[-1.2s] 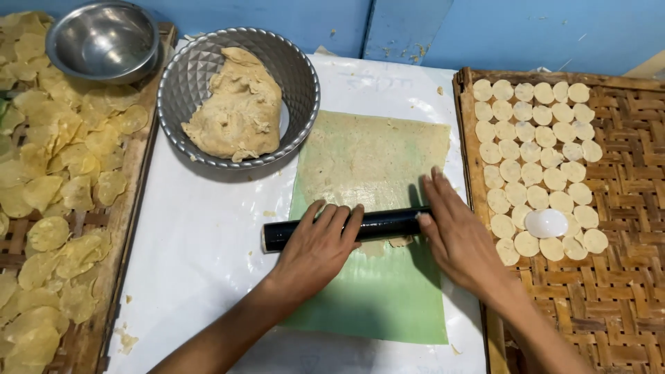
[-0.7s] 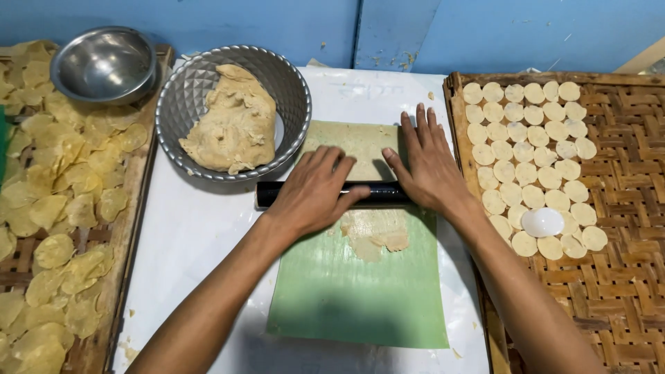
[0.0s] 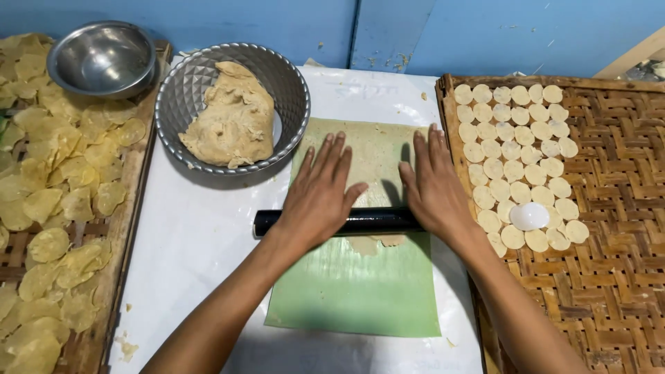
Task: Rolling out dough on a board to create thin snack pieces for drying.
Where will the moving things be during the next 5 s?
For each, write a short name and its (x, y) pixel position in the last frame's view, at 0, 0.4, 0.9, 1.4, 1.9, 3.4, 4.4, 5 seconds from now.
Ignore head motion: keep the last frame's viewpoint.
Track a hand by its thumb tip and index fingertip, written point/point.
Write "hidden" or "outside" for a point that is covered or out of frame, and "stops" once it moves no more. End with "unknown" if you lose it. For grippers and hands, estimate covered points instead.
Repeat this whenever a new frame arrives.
black rolling pin: (350, 221) (350, 234) (355, 266) (352, 294) (350, 291) (348, 202) (355, 272) (354, 311)
left hand: (368, 185)/(349, 150) (367, 220)/(346, 178) (363, 308)/(351, 257) (343, 311)/(344, 276) (348, 310)/(349, 275) (358, 189)/(336, 151) (364, 273)/(335, 224) (341, 317)/(347, 307)
right hand: (399, 164)/(417, 135) (397, 211)/(413, 173) (408, 301)/(418, 255) (414, 313)/(419, 293) (410, 261)/(411, 262) (382, 189)/(398, 155) (400, 260)/(417, 213) (399, 344)/(402, 336)

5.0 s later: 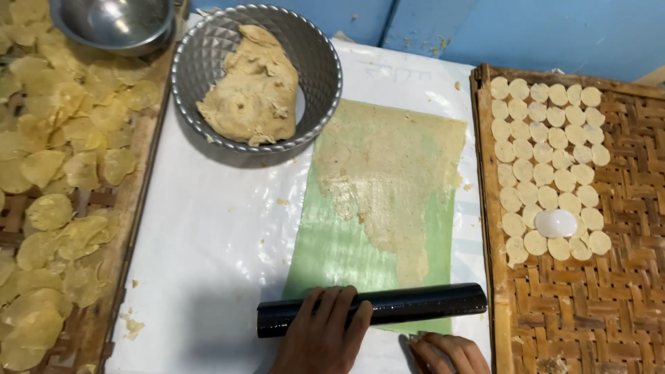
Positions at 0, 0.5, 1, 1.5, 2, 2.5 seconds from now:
black rolling pin: (372, 309) (273, 250) (275, 258) (283, 253) (266, 257) (260, 250)
small pinch of dough: hidden hidden hidden hidden (296, 68) (367, 199)
left hand: (359, 314)/(365, 304) (272, 263)/(264, 248) (279, 269)/(265, 252) (284, 271)/(271, 250) (275, 272)/(255, 244) (259, 272)/(242, 247)
right hand: (408, 344)/(413, 337) (405, 282)/(402, 270) (217, 113)/(207, 81) (246, 108)/(253, 119) (295, 76)/(290, 61) (372, 209)/(376, 191)

